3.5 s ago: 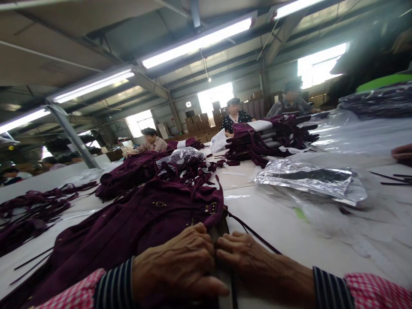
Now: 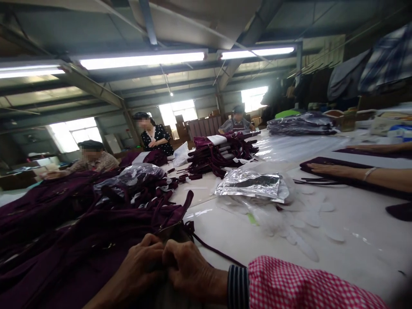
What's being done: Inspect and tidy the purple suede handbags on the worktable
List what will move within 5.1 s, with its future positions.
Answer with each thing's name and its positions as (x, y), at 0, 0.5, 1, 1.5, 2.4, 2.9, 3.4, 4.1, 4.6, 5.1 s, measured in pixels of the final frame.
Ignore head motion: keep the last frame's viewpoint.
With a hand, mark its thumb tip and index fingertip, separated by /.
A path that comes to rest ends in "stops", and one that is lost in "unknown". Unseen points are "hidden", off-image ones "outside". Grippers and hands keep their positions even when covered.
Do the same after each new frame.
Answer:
purple suede handbag: (87, 262) (100, 261) (97, 274) (92, 276) (62, 300) (66, 296) (84, 276) (105, 259) (103, 262) (101, 259)
small green tag: (252, 219) (252, 219) (255, 220) (239, 227) (195, 247) (176, 257) (174, 249) (176, 249) (175, 254) hidden
left hand: (160, 275)/(168, 273) (163, 271)/(163, 275) (163, 270)/(162, 275) (163, 273)/(159, 286) (164, 275)/(158, 286) (166, 271)/(161, 285) (161, 271)/(157, 285) (157, 277)/(159, 287) (161, 275)/(159, 288) (164, 271)/(162, 282)
right hand: (172, 271)/(167, 266) (224, 239)/(225, 246) (256, 219)/(259, 224) (257, 215)/(260, 222) (199, 240)/(205, 248) (183, 258)/(180, 256) (180, 249)/(176, 242) (179, 249)/(177, 242) (177, 254)/(174, 247) (169, 261)/(166, 261)

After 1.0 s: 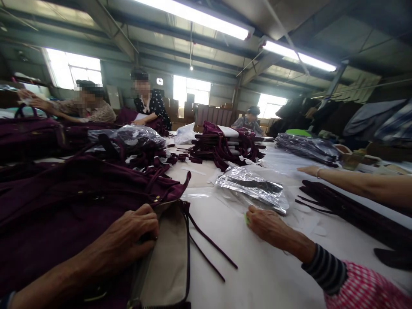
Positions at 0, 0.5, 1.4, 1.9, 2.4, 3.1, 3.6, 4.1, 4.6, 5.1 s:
purple suede handbag: (80, 223) (76, 223) (38, 239) (45, 238) (70, 222) (96, 211) (93, 214) (91, 209) (43, 226) (49, 224)
small green tag: (248, 220) (235, 222) (194, 229) (167, 231) (167, 223) (170, 224) (167, 228) hidden hidden hidden
left hand: (151, 239)/(149, 244) (152, 242)/(145, 253) (152, 244)/(144, 254) (156, 242)/(148, 253) (150, 240)/(143, 252) (144, 244)/(144, 254) (150, 245)/(145, 255) (155, 241)/(149, 251) (156, 241)/(146, 251) (155, 234)/(145, 248)
right hand: (250, 220)/(251, 225) (253, 217)/(252, 224) (200, 223)/(203, 232) (173, 233)/(170, 230) (172, 224)/(169, 217) (172, 224)/(171, 217) (168, 228)/(167, 220) (159, 232)/(156, 231) (162, 221)/(160, 217) (166, 240)/(158, 234)

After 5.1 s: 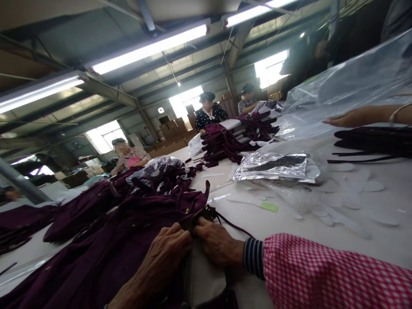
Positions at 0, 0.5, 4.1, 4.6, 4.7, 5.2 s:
purple suede handbag: (119, 253) (141, 228) hidden (153, 228) (141, 240) (115, 263)
left hand: (190, 241)/(186, 254) (195, 233)/(196, 240) unknown
right hand: (204, 244)/(196, 240) (200, 263)/(198, 244) (328, 223)/(332, 230) (323, 223)/(335, 234) (334, 242)/(354, 254) (216, 243)/(221, 249)

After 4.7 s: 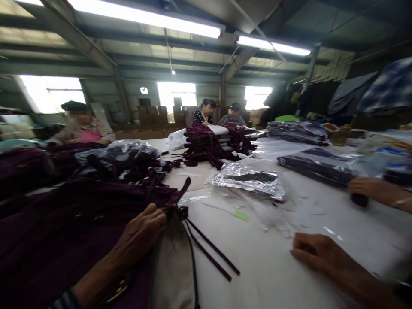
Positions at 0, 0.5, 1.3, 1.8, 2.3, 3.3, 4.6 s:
purple suede handbag: (84, 240) (25, 273) (58, 246) (47, 246) (38, 245) (61, 255) (62, 257)
folded purple strap with white wrap: hidden hidden hidden (157, 166) (168, 169) (224, 227) (222, 235)
left hand: (163, 223)/(159, 234) (157, 220)/(156, 226) (157, 223)/(156, 229) unknown
right hand: (289, 252)/(301, 263) (189, 249)/(194, 256) (218, 208)/(217, 213) (161, 166)/(164, 168) (178, 165)/(179, 168) (217, 213)/(222, 222) (207, 231)/(207, 234)

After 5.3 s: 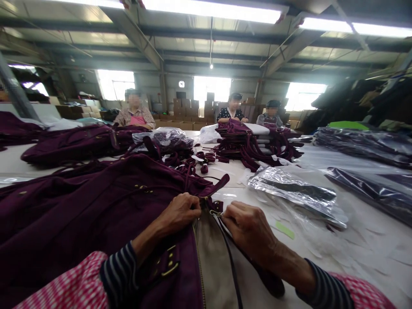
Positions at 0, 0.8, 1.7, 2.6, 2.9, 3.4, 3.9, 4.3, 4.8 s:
purple suede handbag: (119, 219) (113, 225) (109, 229) (95, 231) (95, 228) (94, 226) (95, 222) (90, 227) (90, 225)
folded purple strap with white wrap: (254, 260) (235, 261) (234, 262) (234, 259) (234, 258) (234, 254) stops
left hand: (197, 212)/(198, 216) (196, 213)/(196, 216) (198, 214)/(197, 220) (193, 215)/(197, 216) (195, 215)/(196, 215) (197, 210)/(196, 214) (208, 211)/(205, 208) (203, 216)/(204, 216) (206, 208)/(203, 210)
right hand: (225, 216)/(229, 226) (209, 222)/(209, 225) (204, 221)/(204, 222) (203, 218)/(199, 221) (204, 218)/(198, 218) (207, 224)/(204, 218) (207, 214)/(205, 217) (212, 220)/(208, 217) (225, 196)/(228, 199)

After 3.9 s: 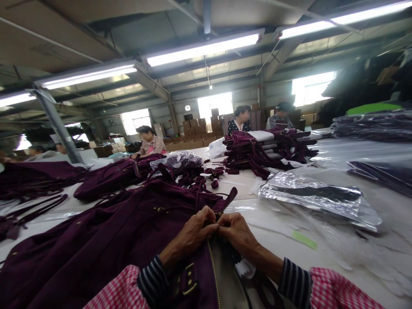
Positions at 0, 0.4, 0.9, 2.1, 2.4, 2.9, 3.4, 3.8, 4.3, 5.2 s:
purple suede handbag: (126, 242) (122, 248) (122, 245) (119, 254) (120, 247) (130, 227) (133, 239) (134, 234) (135, 245) (113, 276)
folded purple strap with white wrap: (245, 269) (243, 267) (243, 266) (243, 266) (243, 266) (243, 266) (243, 266) (243, 266) (258, 276) (275, 273)
thin plastic tag fastener: hidden hidden (222, 211) (214, 218) (213, 217) hidden hidden hidden hidden hidden
left hand: (218, 225)/(215, 223) (214, 231)/(216, 232) (215, 222)/(213, 225) (215, 221)/(215, 224) (215, 221)/(214, 225) (217, 225)/(218, 227) (215, 225)/(217, 229) (212, 232)/(217, 232) (192, 228)/(203, 209) (189, 216)/(198, 211)
right hand: (217, 229)/(216, 232) (222, 234)/(218, 231) (232, 209)/(236, 212) (213, 214)/(217, 222) (212, 215)/(217, 223) (218, 218)/(220, 221) (215, 219)/(219, 223) (219, 222)/(221, 223) (242, 263)/(236, 240) (254, 244)/(246, 235)

